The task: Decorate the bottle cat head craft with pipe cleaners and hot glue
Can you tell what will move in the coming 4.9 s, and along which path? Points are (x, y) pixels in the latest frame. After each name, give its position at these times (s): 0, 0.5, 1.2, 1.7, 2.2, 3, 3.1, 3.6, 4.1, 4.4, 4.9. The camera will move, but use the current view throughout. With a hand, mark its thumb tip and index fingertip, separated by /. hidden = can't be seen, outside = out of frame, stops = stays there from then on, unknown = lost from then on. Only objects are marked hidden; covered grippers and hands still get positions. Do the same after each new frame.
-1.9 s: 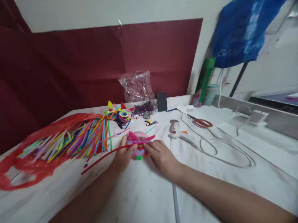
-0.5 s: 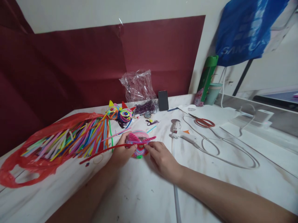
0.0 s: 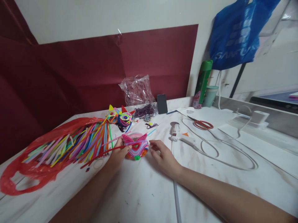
pink bottle cat head craft: (136, 147) (141, 150) (145, 152) (145, 152) (145, 152) (145, 151) (145, 151) (144, 152) (141, 150) (141, 150) (144, 152)
red pipe cleaner: (110, 151) (114, 153) (118, 160) (118, 161) (119, 162) (118, 164) (117, 163) (117, 163) (115, 158) (115, 158) (119, 164)
left hand: (132, 146)/(131, 138) (137, 149)/(136, 139) (141, 153)/(136, 140) (142, 153)/(136, 140) (142, 152)/(137, 140) (143, 151)/(136, 139) (143, 151)/(137, 139) (143, 152)/(137, 139) (140, 149)/(137, 139) (140, 149)/(137, 139) (144, 151)/(136, 139)

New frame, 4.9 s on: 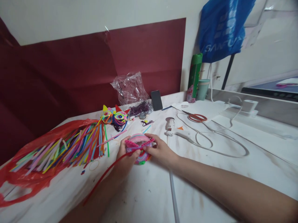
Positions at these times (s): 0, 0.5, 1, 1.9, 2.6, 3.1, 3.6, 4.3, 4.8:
pink bottle cat head craft: (139, 149) (140, 149) (140, 148) (134, 147) (129, 147) (131, 145) stops
red pipe cleaner: (114, 164) (115, 164) (113, 161) (109, 151) (100, 150) (106, 146) (122, 144) (143, 142) (139, 143)
red-handled scissors: (193, 116) (193, 116) (193, 116) (193, 116) (189, 116) (183, 113) (149, 153) (151, 156) (149, 154)
left hand: (138, 148)/(131, 137) (137, 150)/(133, 137) (136, 147)/(133, 136) (136, 145)/(128, 137) (132, 146)/(124, 136) (132, 146)/(125, 135) unknown
right hand: (144, 148)/(144, 135) (145, 147)/(144, 135) (145, 145)/(144, 136) (141, 143)/(141, 138) (190, 117)/(192, 120) (180, 114)/(181, 113) (153, 153)/(150, 148) (151, 156)/(150, 157) (151, 155)/(150, 154)

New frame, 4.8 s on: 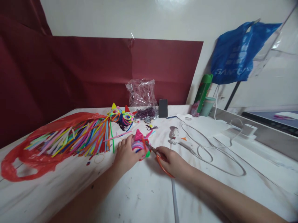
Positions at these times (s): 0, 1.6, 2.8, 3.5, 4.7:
red pipe cleaner: (148, 144) (117, 156) (97, 167) stops
red-handled scissors: (158, 155) (188, 130) (198, 139) stops
right hand: (157, 157)/(155, 156) (186, 132)/(187, 130) (150, 152)/(142, 144) (149, 152)/(144, 149) (148, 158)/(148, 147)

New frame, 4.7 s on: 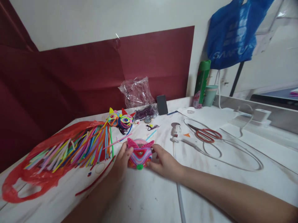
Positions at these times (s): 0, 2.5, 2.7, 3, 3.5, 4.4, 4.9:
pink bottle cat head craft: (139, 154) (143, 155) (141, 151) (142, 146) stops
left hand: (133, 146)/(134, 141) (141, 150)/(136, 141) (135, 148)/(134, 142) (143, 154)/(133, 139) (143, 159)/(134, 140) stops
right hand: (148, 163)/(147, 151) (147, 152)/(149, 147) (144, 159)/(148, 141) (147, 153)/(149, 139) (148, 156)/(149, 140) stops

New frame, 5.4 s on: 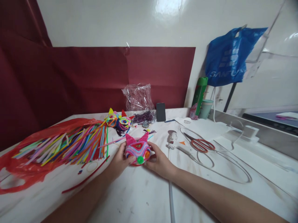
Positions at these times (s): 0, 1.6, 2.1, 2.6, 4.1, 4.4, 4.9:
pink bottle cat head craft: (138, 151) (133, 150) (132, 147) (133, 149) (136, 151) stops
white hot glue gun: (174, 141) (174, 141) (175, 139) (166, 151) (164, 156) stops
right hand: (145, 162)/(146, 144) (161, 138)/(160, 130) (180, 146)/(178, 144) (169, 161)/(164, 166) (168, 166)/(165, 171) stops

